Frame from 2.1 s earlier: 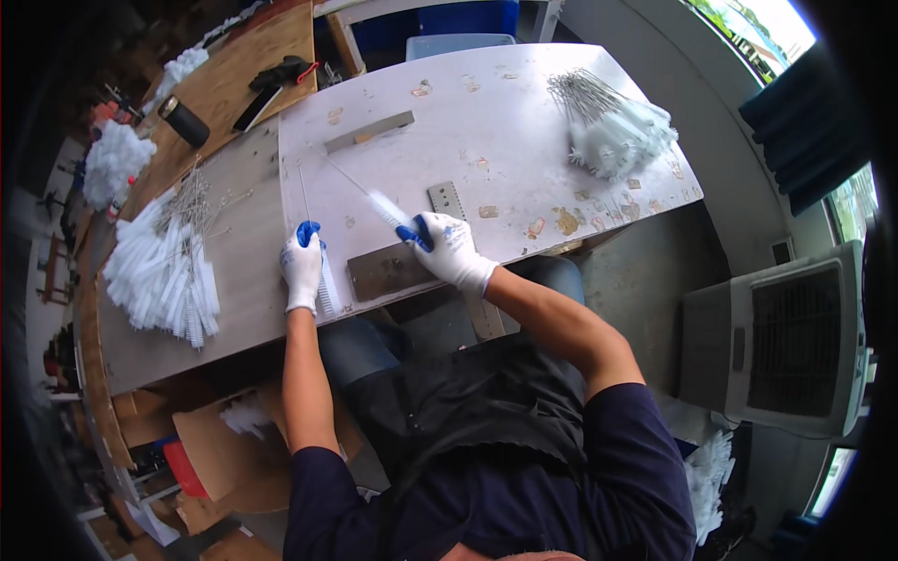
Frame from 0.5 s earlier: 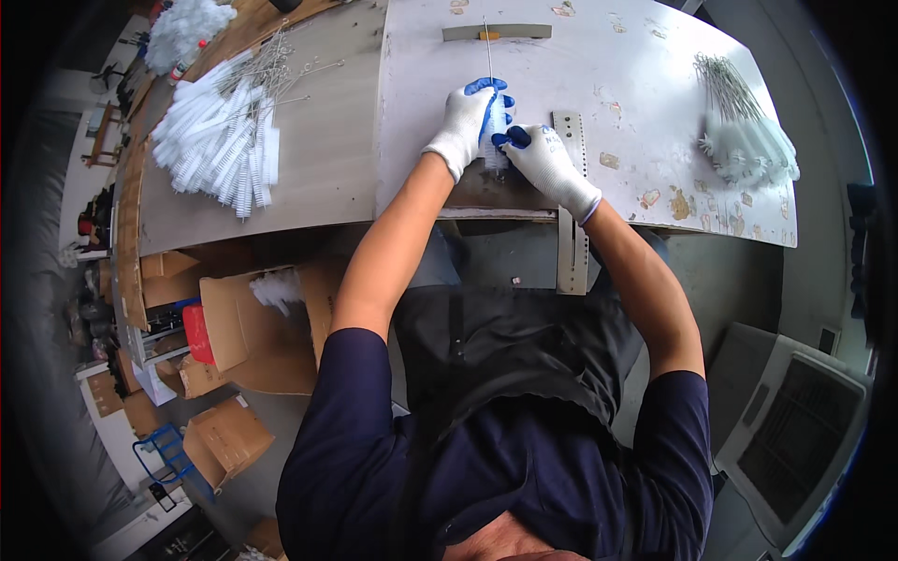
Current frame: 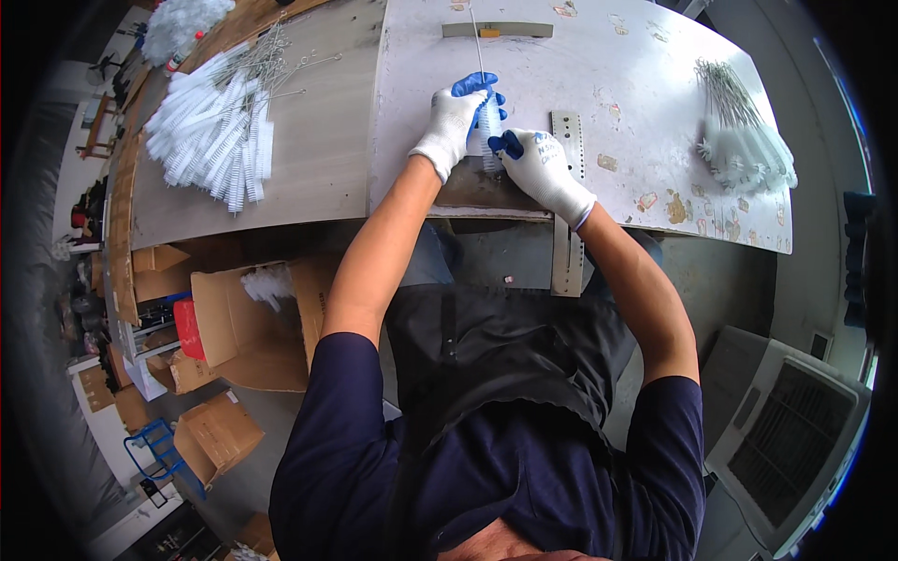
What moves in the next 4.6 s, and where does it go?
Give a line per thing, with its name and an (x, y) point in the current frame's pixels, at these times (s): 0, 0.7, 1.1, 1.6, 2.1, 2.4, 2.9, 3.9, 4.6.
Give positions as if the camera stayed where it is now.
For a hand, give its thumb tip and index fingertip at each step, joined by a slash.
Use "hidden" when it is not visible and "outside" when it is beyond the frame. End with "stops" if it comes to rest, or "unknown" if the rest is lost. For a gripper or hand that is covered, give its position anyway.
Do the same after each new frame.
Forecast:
white bristle brush with wire handle: (488, 118) (491, 115) (531, 117) (542, 224) (511, 218) (499, 208) (454, 198) (496, 151) (474, 147)
left hand: (487, 92)/(498, 82) (491, 97)/(497, 89) (525, 97)/(522, 92) (532, 242)/(540, 234) (490, 220)/(497, 234) (481, 225)/(485, 243) (437, 238)/(426, 214) (488, 95)/(498, 105) (237, 126)/(239, 113)
right hand: (496, 144)/(505, 148) (504, 180)/(493, 159) (512, 181)/(510, 168) (506, 171)/(526, 174) (505, 172)/(525, 183) (537, 203)/(541, 169) (515, 203)/(520, 178) (504, 189)/(517, 171) (502, 192)/(507, 163)

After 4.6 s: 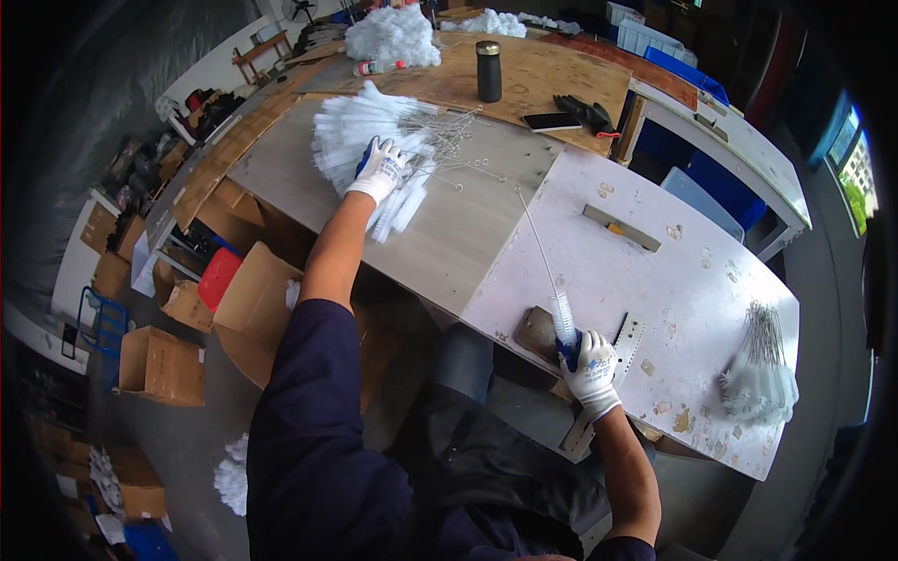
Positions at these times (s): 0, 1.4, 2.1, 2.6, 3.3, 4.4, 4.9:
white bristle brush with wire handle: (561, 311) (590, 296) (780, 373) hidden hidden hidden hidden
white bristle brush with wire handle: hidden (535, 287) (511, 278) (525, 285) (590, 278) (581, 299) (584, 300)
left hand: (396, 169)/(403, 160) (546, 248)/(541, 239) (521, 248)/(530, 243) (536, 247)/(541, 248) (587, 242)/(594, 236) (593, 280)/(600, 285) (596, 285)/(598, 286)
right hand: (562, 354)/(578, 335) (587, 333)/(595, 334) (772, 397)/(782, 391) (690, 383)/(690, 385) (580, 321)/(575, 329) (577, 328)/(583, 324) (570, 350)/(565, 328)

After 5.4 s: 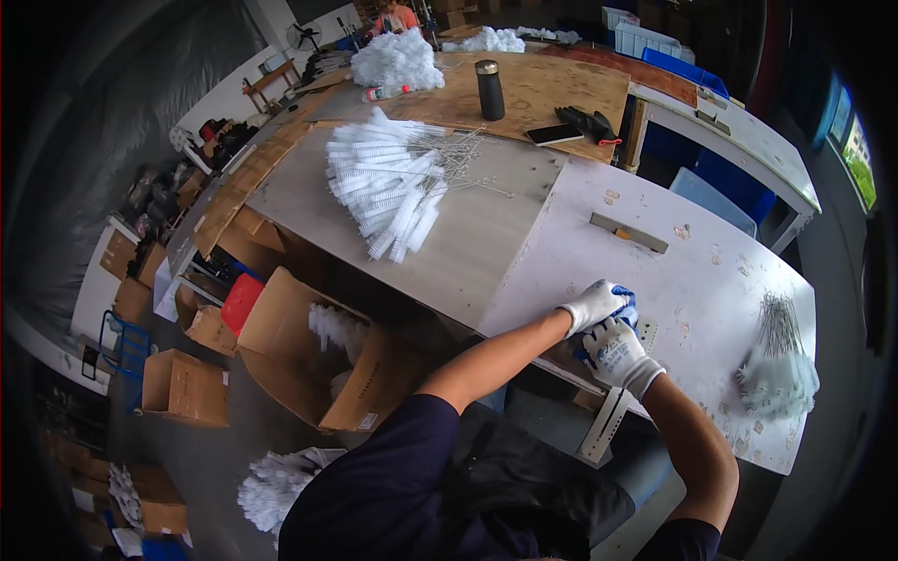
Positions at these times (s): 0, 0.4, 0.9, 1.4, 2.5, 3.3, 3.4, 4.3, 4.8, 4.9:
white bristle brush with wire handle: (622, 313) (580, 382) (592, 390) (591, 363) (571, 326) (578, 314) (572, 315) (652, 316) (787, 374) hidden
left hand: (629, 300)/(629, 298) (576, 378)/(581, 385) (590, 374)/(587, 389) (577, 368)/(570, 377) (558, 282)/(562, 272) (465, 181)/(454, 167) (427, 192)/(418, 178) (545, 280)/(543, 253) stops
right hand: (587, 356)/(592, 345) (590, 355)/(599, 359) (598, 343)/(611, 351) (599, 368)/(618, 350) (584, 366)/(598, 357) (576, 356)/(593, 344) (574, 358)/(591, 340) (644, 355)/(655, 357) (783, 389)/(798, 384) (785, 380)/(800, 376)

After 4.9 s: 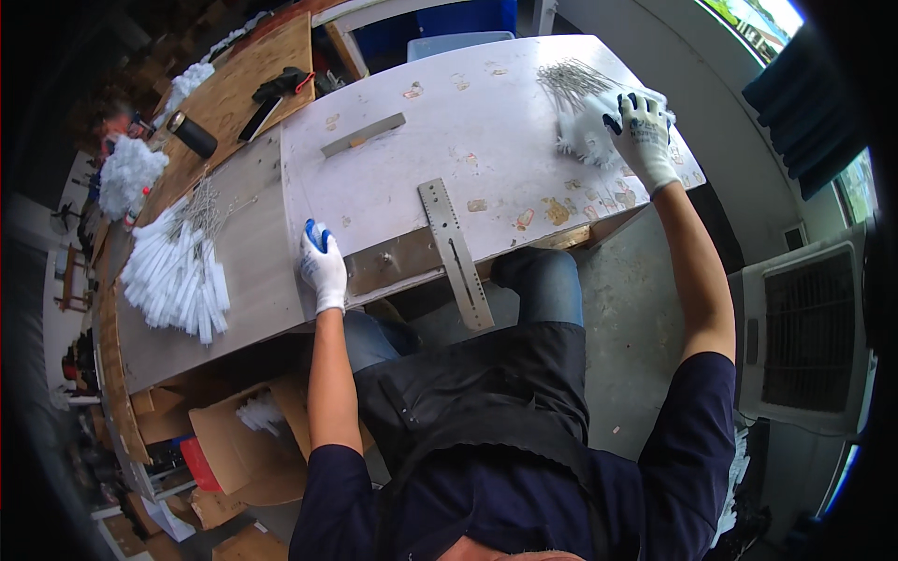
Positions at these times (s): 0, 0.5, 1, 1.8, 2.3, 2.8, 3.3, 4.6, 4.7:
white bristle brush with wire handle: (306, 255) (356, 226) (375, 213) (372, 210) (392, 200) (396, 281) (419, 297) (369, 255) (376, 252)
left hand: (326, 233)/(309, 223) (343, 199)/(345, 188) (363, 188)/(366, 178) (369, 190)/(375, 180) (394, 183)/(398, 175) (388, 286)/(395, 283) (410, 294)/(417, 305) (333, 233)/(337, 219) (343, 218)/(351, 205)
right hand: (610, 116)/(623, 102) (380, 238)/(390, 230) (384, 227)/(391, 221) (398, 258)/(382, 248) (398, 256)/(397, 248) (404, 262)/(407, 259) (398, 261)/(410, 258) (410, 266)/(413, 248) (411, 272)/(413, 254)

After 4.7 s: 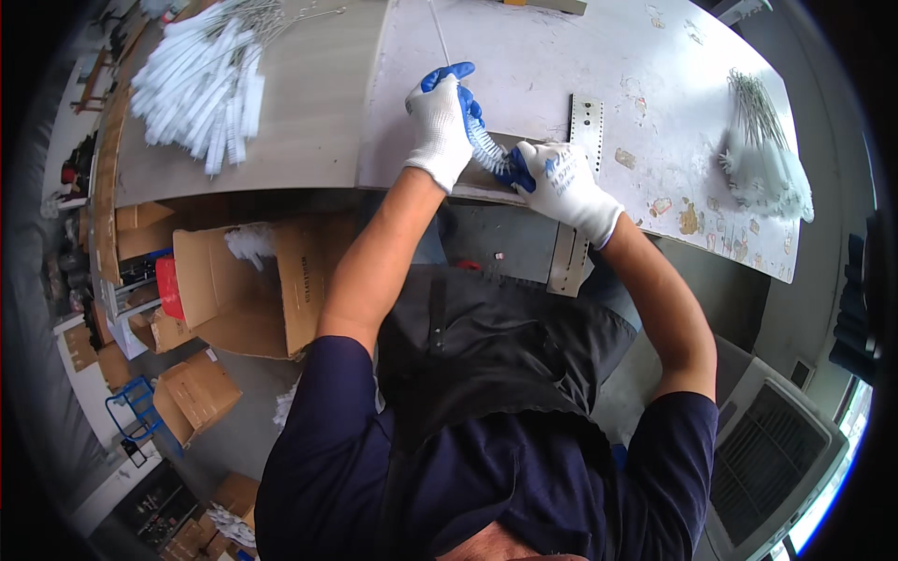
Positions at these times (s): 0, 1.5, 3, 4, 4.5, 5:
white bristle brush with wire handle: (481, 140) (489, 114) hidden hidden hidden hidden
white bristle brush with wire handle: hidden hidden (467, 97) (508, 96) stops
left hand: (459, 81)/(475, 70) (224, 81)/(217, 70) (462, 61)/(473, 47) (509, 67)/(514, 62) (505, 72)/(512, 65) (508, 77)/(516, 70)
right hand: (512, 184)/(523, 165) (509, 168)/(519, 145) (561, 143)/(574, 147) (508, 131)/(520, 143) (506, 138)/(520, 142) (523, 167)/(499, 130)

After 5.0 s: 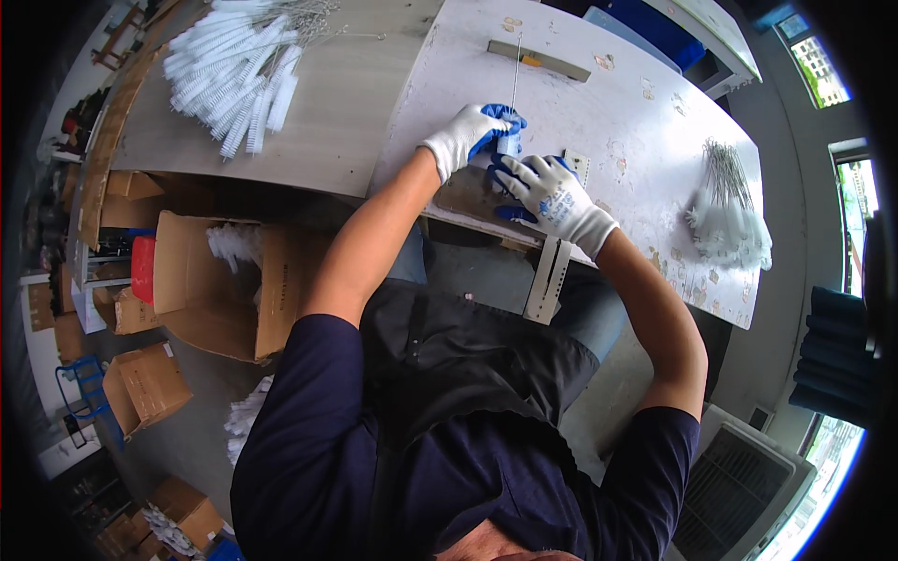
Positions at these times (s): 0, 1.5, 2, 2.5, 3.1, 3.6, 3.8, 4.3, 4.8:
white bristle brush with wire handle: (509, 140) (478, 221) (466, 216) (438, 190) (500, 177) (480, 160) (485, 161) (483, 157) (657, 160)
left hand: (513, 127)/(521, 122) (458, 232)/(465, 252) (449, 221)/(448, 237) (414, 187)/(431, 184) (527, 133)/(535, 133) (377, 80)/(372, 72) (262, 59)/(259, 39) (256, 57)/(258, 42) (428, 122)/(441, 114)
right hand: (514, 207)/(500, 171) (493, 220)/(514, 215) (506, 214)/(513, 202) (488, 214)/(506, 200) (493, 223)/(503, 208) (490, 203)/(507, 191) (496, 210)/(507, 182) (495, 204)/(507, 181) (655, 200)/(666, 198)

